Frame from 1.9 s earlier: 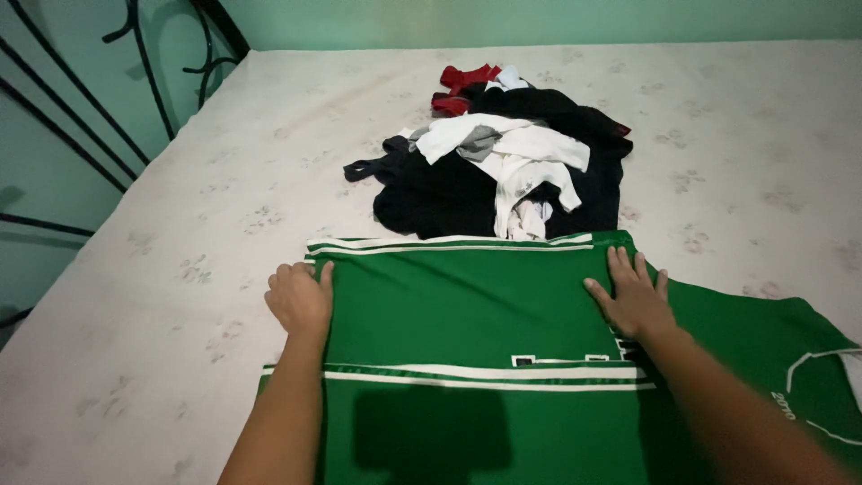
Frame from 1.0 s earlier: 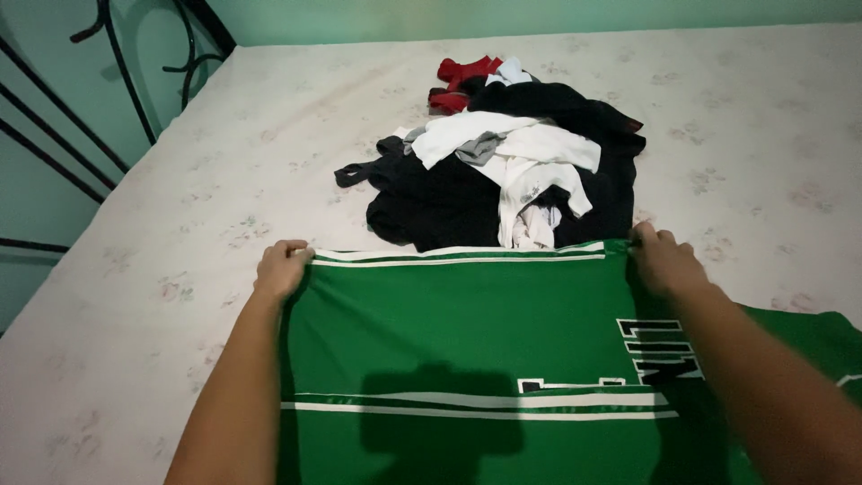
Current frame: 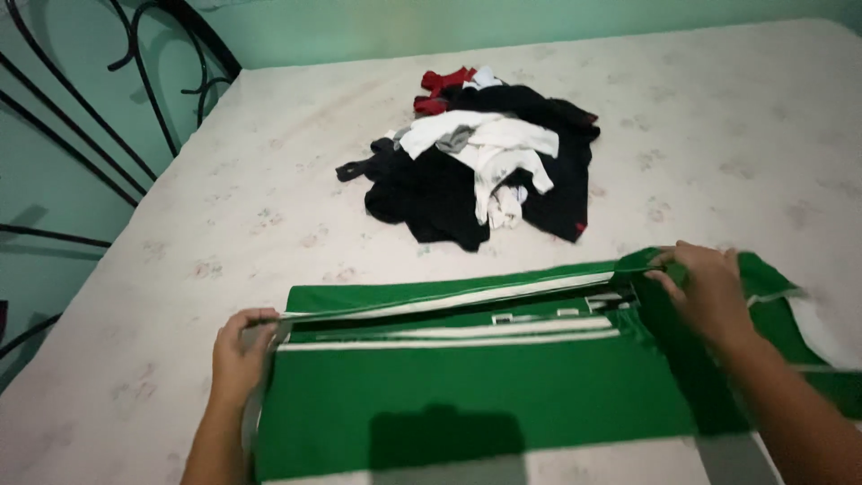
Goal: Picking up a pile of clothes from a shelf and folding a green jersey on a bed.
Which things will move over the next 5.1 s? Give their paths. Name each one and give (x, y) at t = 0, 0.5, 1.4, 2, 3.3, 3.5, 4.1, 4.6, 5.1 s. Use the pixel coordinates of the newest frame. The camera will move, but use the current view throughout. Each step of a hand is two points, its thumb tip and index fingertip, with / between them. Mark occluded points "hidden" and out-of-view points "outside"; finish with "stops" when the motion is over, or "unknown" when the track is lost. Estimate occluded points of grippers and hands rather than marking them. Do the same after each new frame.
green jersey with white stripes: (525, 361) (537, 370) (554, 373) (554, 373) (554, 380) (568, 373) (558, 359) (552, 360) (588, 357)
left hand: (271, 329)/(271, 317) (256, 414)/(262, 401) (439, 343)/(426, 311) (350, 349)/(317, 324) (706, 341)/(692, 302) (724, 334)/(712, 296) (731, 340)/(708, 302) (715, 333)/(706, 300) (730, 330)/(724, 311)
right hand: (656, 277)/(659, 266) (683, 360)/(681, 347) (470, 349)/(485, 302) (561, 326)/(600, 288) (709, 324)/(718, 303) (738, 307)/(747, 291) (758, 283)/(749, 275) (784, 275)/(769, 265) (851, 391)/(815, 355)

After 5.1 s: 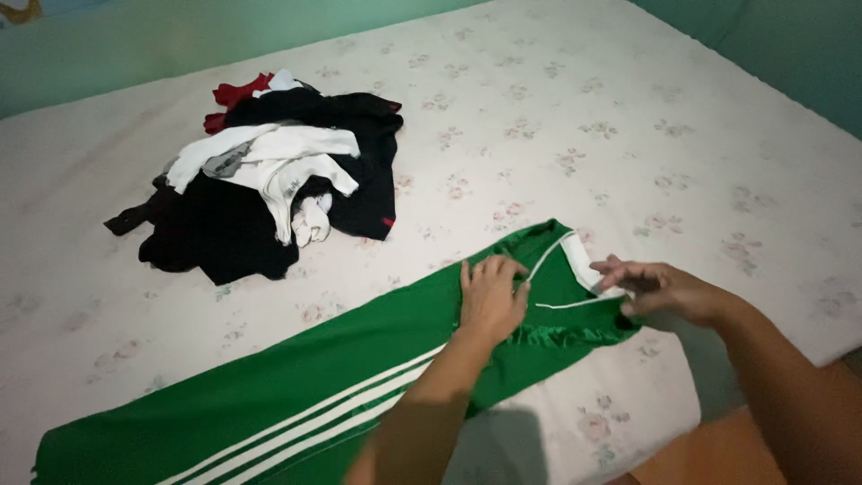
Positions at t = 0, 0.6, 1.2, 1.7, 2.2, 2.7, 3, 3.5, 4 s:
green jersey with white stripes: (377, 369) (377, 372) (380, 375) (360, 400) (360, 400) (360, 400) (331, 414) (311, 425) (333, 416)
left hand: (528, 288)/(521, 271) (608, 322)/(595, 315) (543, 327)/(548, 305) (510, 336)/(503, 305) (395, 354)/(370, 315) (235, 416)/(179, 398) (106, 473)/(64, 464) outside (129, 482)/outside
right hand: (621, 314)/(597, 288) (630, 300)/(628, 297) (614, 313)/(602, 264) (585, 290)/(596, 262) (395, 349)/(391, 303) (284, 424)/(293, 360) outside/(212, 439) outside/(243, 476) (212, 483)/(234, 398)

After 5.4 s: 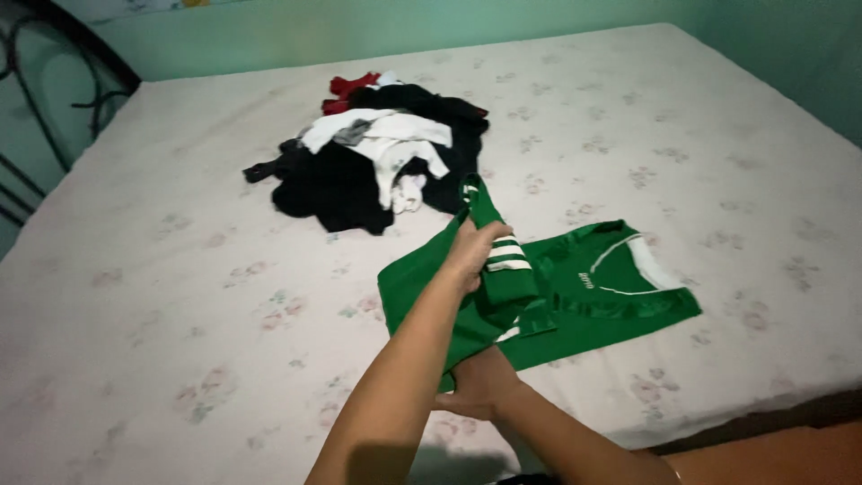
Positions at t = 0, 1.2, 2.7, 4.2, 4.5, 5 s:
green jersey with white stripes: (512, 296) (529, 299) (554, 310) (529, 303) (447, 318) (368, 341)
left hand: (505, 225)/(502, 219) (636, 251)/(596, 230) (486, 281)/(460, 260) (443, 286)/(428, 265) (355, 302)/(340, 284) (265, 338)/(244, 317)
right hand: (422, 407)/(425, 344) (666, 236)/(638, 259) (572, 270)/(581, 238) (584, 259)/(601, 224) (502, 274)/(523, 237) (434, 297)/(456, 256)

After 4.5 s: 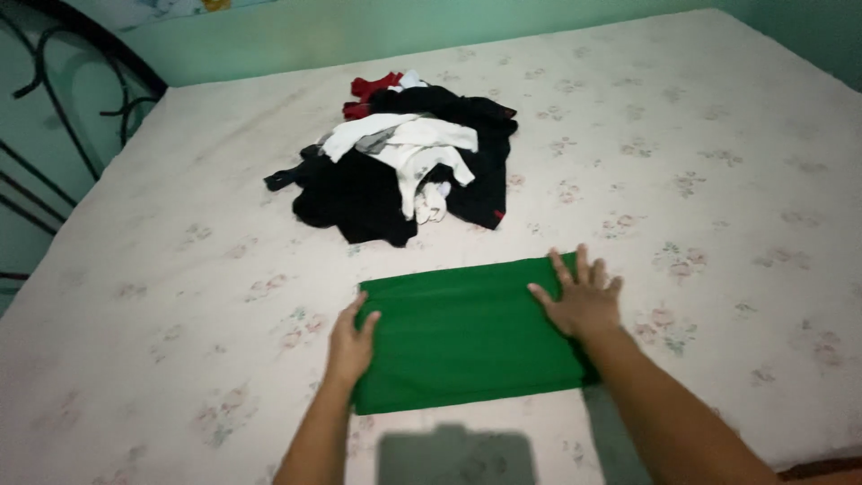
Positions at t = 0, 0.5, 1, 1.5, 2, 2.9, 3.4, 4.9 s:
green jersey with white stripes: (471, 333) (391, 356) (401, 355) (408, 355) (401, 359) (409, 377) (418, 374) (409, 369)
left hand: (376, 313)/(362, 293) (285, 351)/(265, 327) (268, 390)/(267, 407) (268, 398)/(258, 411) (262, 390)/(261, 416) (253, 358)/(252, 371) (262, 356)/(259, 371) (328, 354)/(306, 321)
right hand: (531, 288)/(554, 248) (458, 311)/(482, 268) (495, 339)/(536, 362) (507, 339)/(543, 355) (495, 326)/(511, 297) (251, 333)/(276, 328) (261, 324)/(275, 325) (452, 333)/(489, 284)

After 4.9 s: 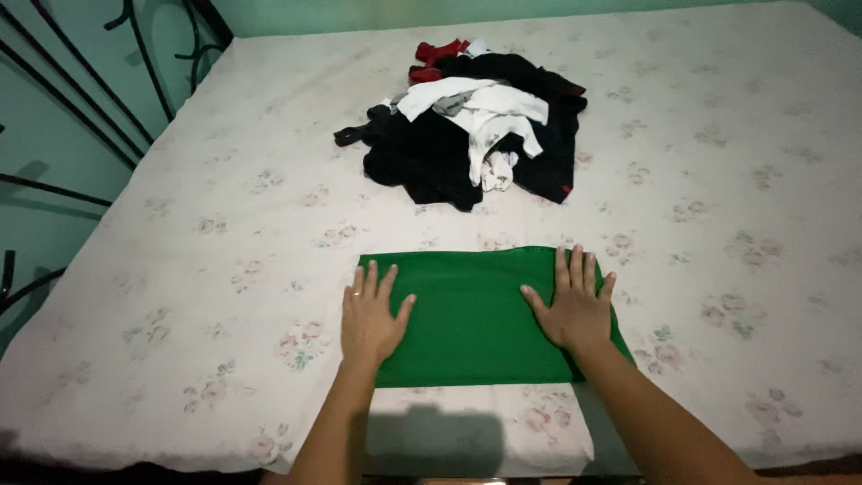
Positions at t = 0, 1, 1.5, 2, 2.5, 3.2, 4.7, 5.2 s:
green jersey with white stripes: (480, 318) (489, 317) (497, 315) (531, 308) (545, 294) (546, 298) (563, 299) (563, 229)
left hand: (412, 295)/(391, 264) (379, 314)/(368, 268) (404, 288)/(390, 237) (494, 273)/(478, 215) (533, 276)/(534, 232) (579, 318)/(565, 277) (543, 268)/(529, 258) (587, 261)/(595, 231)
right hand: (525, 289)/(563, 248) (440, 264)/(462, 239) (482, 258)/(479, 240) (529, 306)/(496, 294) (572, 277)/(571, 262) (592, 292)/(604, 258) (638, 265)/(603, 294) (620, 220)/(560, 227)

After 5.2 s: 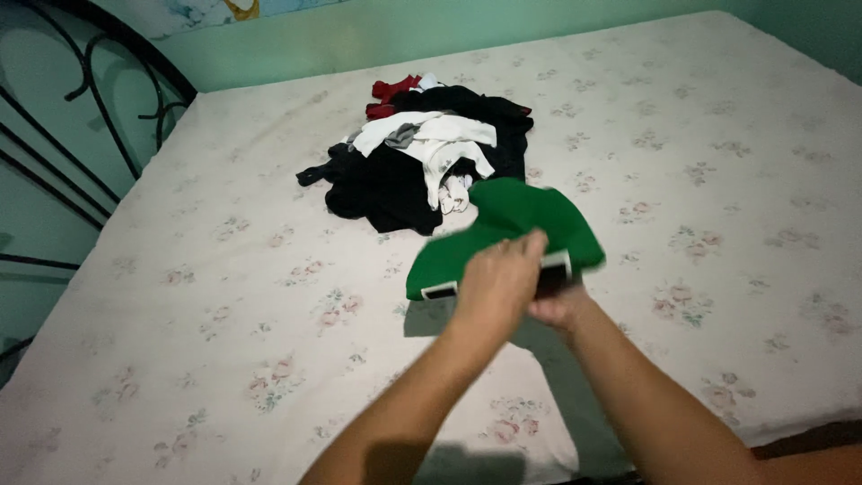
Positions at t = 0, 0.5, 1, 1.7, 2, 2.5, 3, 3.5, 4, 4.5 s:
green jersey with white stripes: (506, 245) (499, 306) (508, 312) (512, 322) (506, 327) (387, 283) (277, 258) (273, 265) (281, 260) (281, 260)
left hand: (522, 274)/(525, 245) (512, 358)/(519, 335) (455, 301)/(427, 284) (451, 287)/(448, 318) (447, 286)/(451, 308) (328, 256)/(335, 263) (215, 233)/(226, 241) (213, 249)/(213, 260) (275, 256)/(253, 228) (282, 260)/(254, 234)
right hand: (554, 231)/(503, 244) (576, 264)/(528, 269) (526, 301)/(558, 289) (561, 281)/(563, 312) (562, 281)/(555, 311) (440, 236)/(439, 254) (326, 213)/(323, 229) (319, 226)/(319, 235) (268, 273)/(281, 222) (267, 273)/(303, 216)

